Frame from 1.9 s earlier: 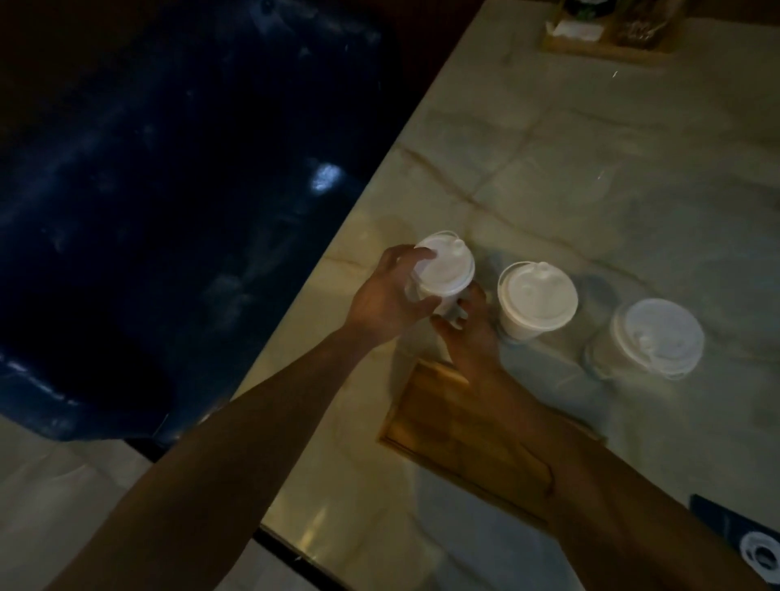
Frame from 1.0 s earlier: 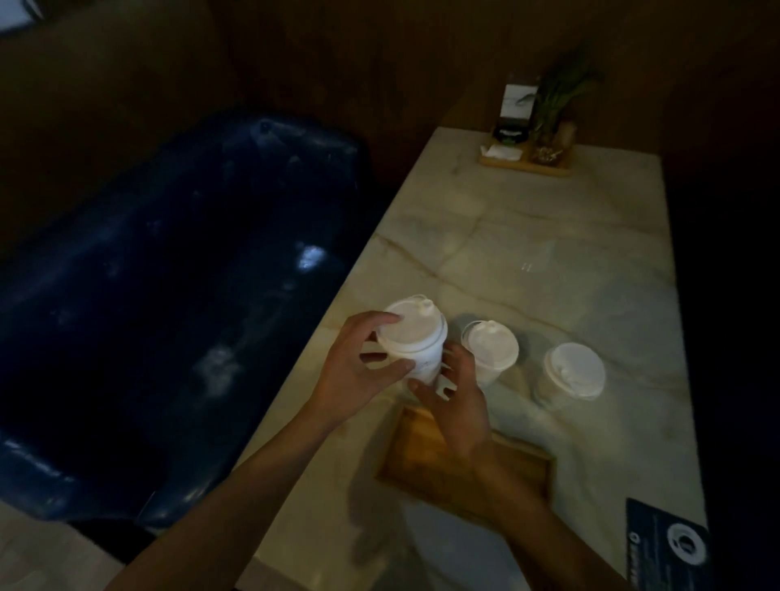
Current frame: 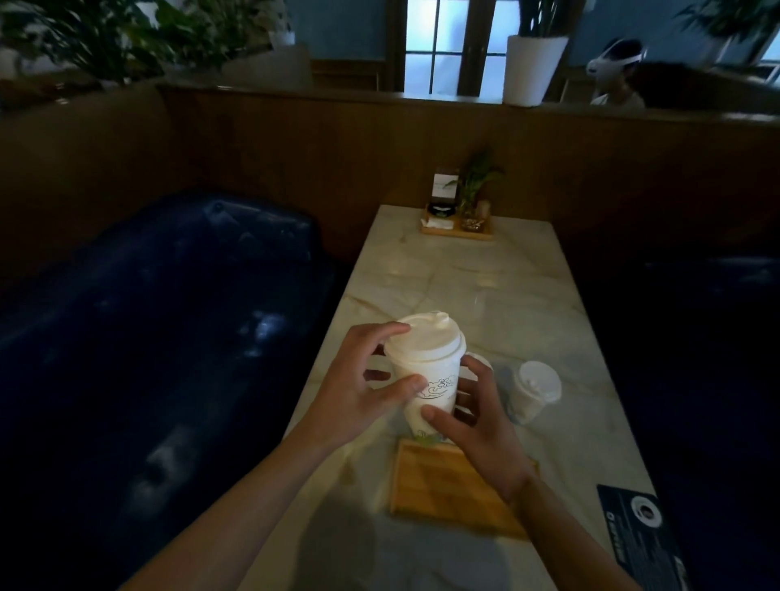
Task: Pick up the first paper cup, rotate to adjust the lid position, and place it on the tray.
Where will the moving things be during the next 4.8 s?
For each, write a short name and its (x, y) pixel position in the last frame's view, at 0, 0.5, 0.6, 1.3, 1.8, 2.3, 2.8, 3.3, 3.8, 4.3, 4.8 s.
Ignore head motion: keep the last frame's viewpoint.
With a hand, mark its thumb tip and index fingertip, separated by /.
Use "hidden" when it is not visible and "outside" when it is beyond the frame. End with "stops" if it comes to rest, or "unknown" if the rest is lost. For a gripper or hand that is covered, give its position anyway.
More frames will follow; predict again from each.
white lidded paper cup with printed drawings: (428, 373) (475, 388) (481, 388) (502, 369) (488, 353) (489, 366) (484, 354) (483, 364) (477, 367) (485, 368) (483, 363)
left hand: (420, 382)/(407, 326) (462, 376)/(448, 329) (463, 365)/(454, 323) (465, 324)/(468, 298) (469, 321)/(465, 298) (468, 327)/(475, 298) (473, 327)/(469, 304) (466, 331)/(473, 303) (464, 328)/(464, 303) (462, 334)/(466, 304) (466, 338)/(465, 306)
right hand: (423, 416)/(452, 359) (458, 410)/(485, 349) (466, 405)/(489, 345) (502, 375)/(485, 334) (462, 368)/(489, 311) (479, 380)/(478, 330) (457, 372)/(481, 315) (470, 384)/(474, 331) (458, 383)/(466, 333) (472, 385)/(475, 332) (464, 384)/(471, 325)

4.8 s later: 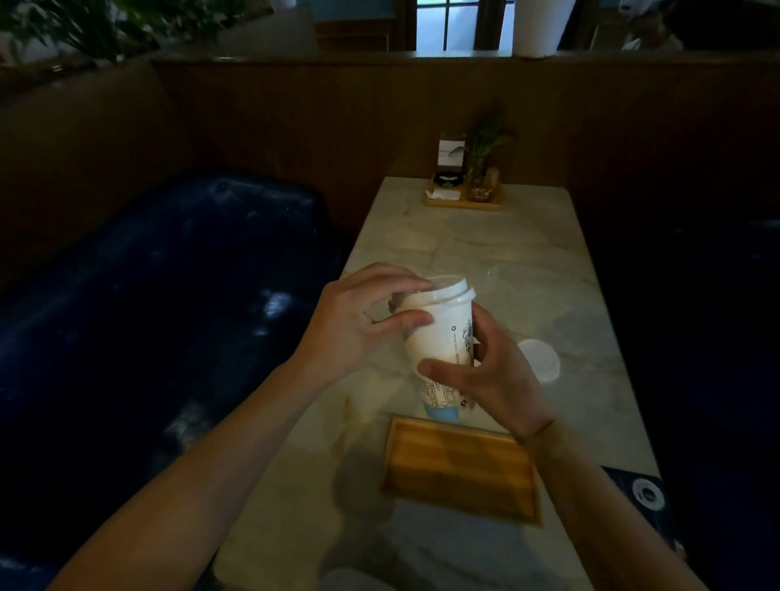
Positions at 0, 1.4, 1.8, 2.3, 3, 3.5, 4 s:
white lidded paper cup with printed drawings: (440, 347) (452, 335) (452, 349) (446, 339) (452, 357) (444, 344) (447, 348)
left hand: (426, 319)/(427, 285) (436, 307)/(427, 278) (430, 317)/(427, 288) (443, 310)/(431, 285) (428, 325)/(427, 293) (436, 315)/(432, 287) (427, 321)/(424, 292)
right hand: (423, 369)/(440, 305) (432, 344)/(456, 292) (453, 361)/(448, 314) (415, 355)/(450, 298) (445, 372)/(442, 322) (419, 364)/(444, 310) (443, 371)/(443, 316)

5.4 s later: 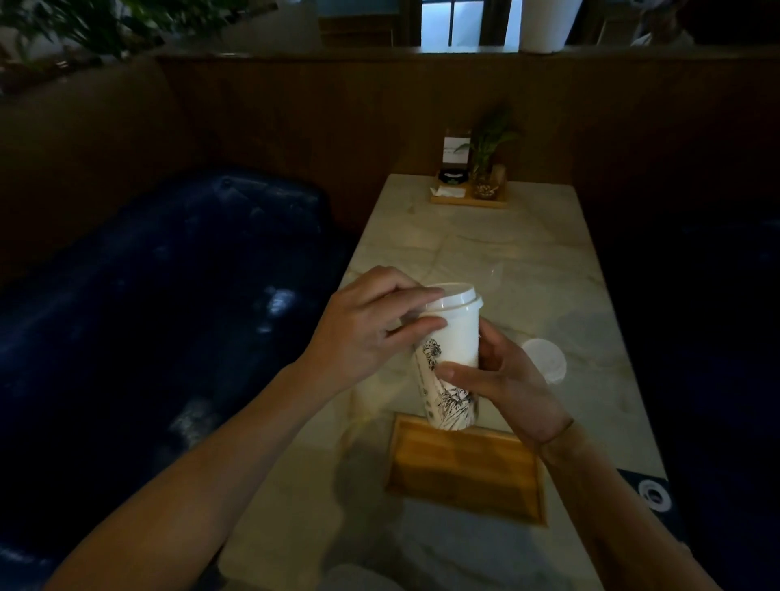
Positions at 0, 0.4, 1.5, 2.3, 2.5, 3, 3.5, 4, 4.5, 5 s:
white lidded paper cup with printed drawings: (446, 356) (449, 347) (454, 360) (441, 406) (434, 421) (434, 427) (436, 422) (438, 408) (420, 432) (421, 435)
left hand: (435, 315)/(431, 286) (453, 318)/(443, 291) (455, 340)/(444, 309) (408, 356)/(418, 349) (400, 372)/(411, 362) (405, 374)/(412, 373) (403, 364)/(408, 365) (406, 370)/(409, 353) (407, 459)/(399, 405) (407, 464)/(395, 412)
right hand: (439, 374)/(440, 322) (421, 364)/(449, 311) (426, 375)/(444, 322) (434, 412)/(442, 351) (431, 423)/(434, 365) (434, 426)/(429, 373) (433, 416)/(429, 367) (427, 413)/(441, 361) (410, 463)/(429, 406) (413, 460)/(433, 413)

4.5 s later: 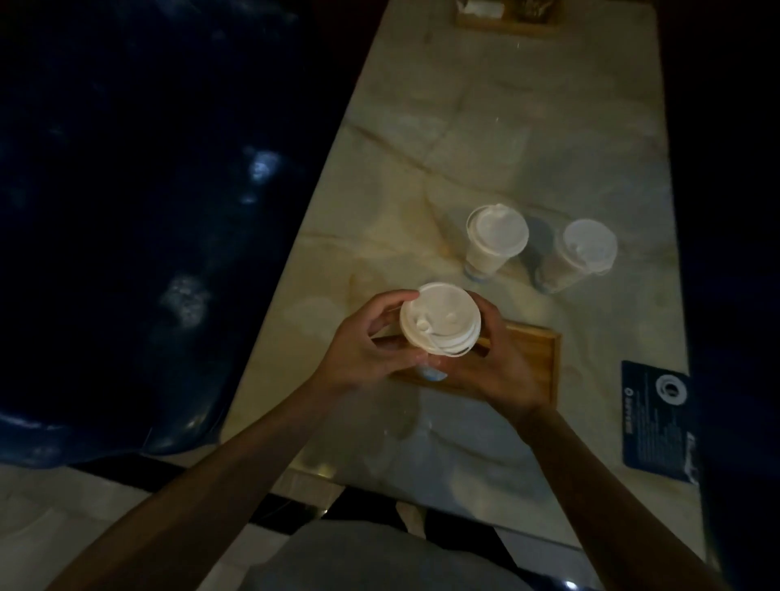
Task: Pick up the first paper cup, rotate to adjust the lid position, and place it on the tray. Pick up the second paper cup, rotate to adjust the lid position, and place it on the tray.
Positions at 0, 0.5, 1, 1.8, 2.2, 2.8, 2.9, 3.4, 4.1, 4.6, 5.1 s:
white lidded paper cup with printed drawings: (492, 241) (492, 241) (492, 241) (492, 241) (492, 241) (492, 241) (492, 241) (492, 241) (499, 237) (532, 221) (591, 224)
left hand: (421, 359)/(414, 299) (417, 360)/(405, 303) (415, 356)/(403, 304) (421, 356)/(406, 292) (409, 382)/(399, 365) (374, 326)/(368, 325) (383, 296)/(375, 294) (478, 262)/(475, 206) (489, 260)/(488, 214) (521, 241)/(521, 185) (598, 247)/(594, 168)
right hand: (425, 365)/(451, 301) (425, 355)/(451, 306) (422, 353)/(449, 309) (413, 351)/(446, 304) (459, 384)/(455, 364) (553, 350)/(548, 327) (564, 327)/(560, 305) (511, 275)/(532, 226) (507, 257)/(530, 223) (533, 258)/(576, 200) (561, 282)/(624, 200)

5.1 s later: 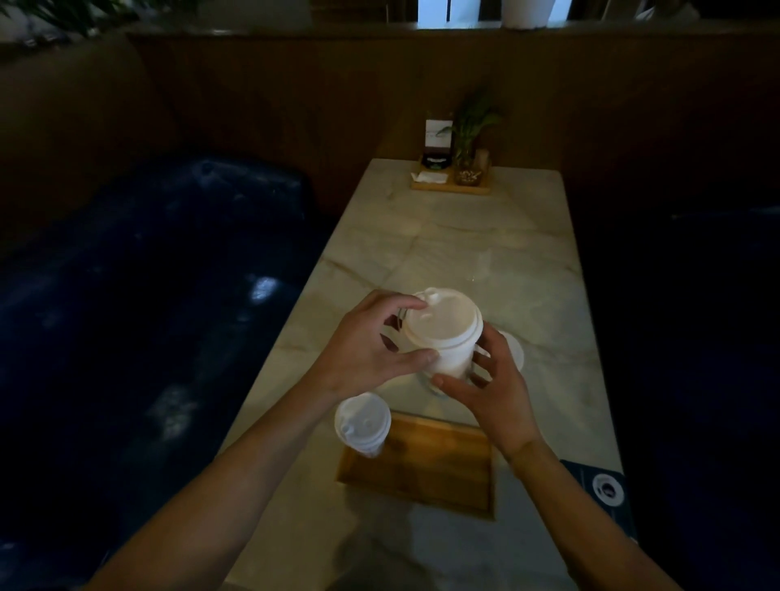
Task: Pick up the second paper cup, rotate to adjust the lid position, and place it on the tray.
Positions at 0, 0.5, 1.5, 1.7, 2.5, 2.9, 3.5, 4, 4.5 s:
white lidded paper cup with printed drawings: (444, 339) (454, 352) (455, 385) (455, 380) (453, 389) (443, 374) (445, 404) (442, 396) (445, 385)
left hand: (434, 355)/(427, 304) (448, 366)/(438, 309) (430, 352)/(428, 321) (437, 348)/(435, 317) (431, 347)/(433, 317) (444, 341)/(440, 311) (436, 367)/(450, 327) (428, 367)/(419, 327) (440, 361)/(430, 323)
right hand: (434, 381)/(467, 322) (437, 389)/(471, 329) (434, 415)/(461, 343) (427, 409)/(455, 339) (438, 424)/(443, 359) (419, 398)/(451, 329) (442, 432)/(442, 364) (437, 427)/(439, 357) (427, 401)/(459, 330)

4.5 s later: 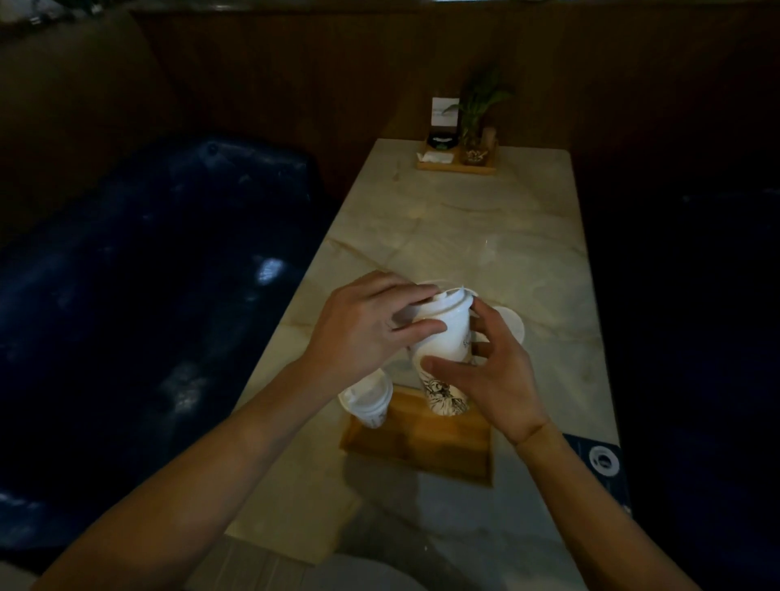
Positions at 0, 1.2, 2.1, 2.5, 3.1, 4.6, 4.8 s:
white lidded paper cup with printed drawings: (442, 351) (443, 357) (449, 348) (450, 360) (454, 339) (461, 353) (464, 357)
left hand: (437, 325)/(429, 289) (434, 325)/(430, 292) (448, 321)/(441, 290) (439, 336)/(442, 298) (447, 322)/(444, 302) (442, 324)/(441, 293) (443, 327)/(446, 292)
right hand: (425, 364)/(457, 297) (418, 381)/(452, 306) (430, 374)/(463, 297) (450, 393)/(451, 317) (422, 372)/(459, 291) (455, 384)/(469, 307) (468, 385)/(462, 315)

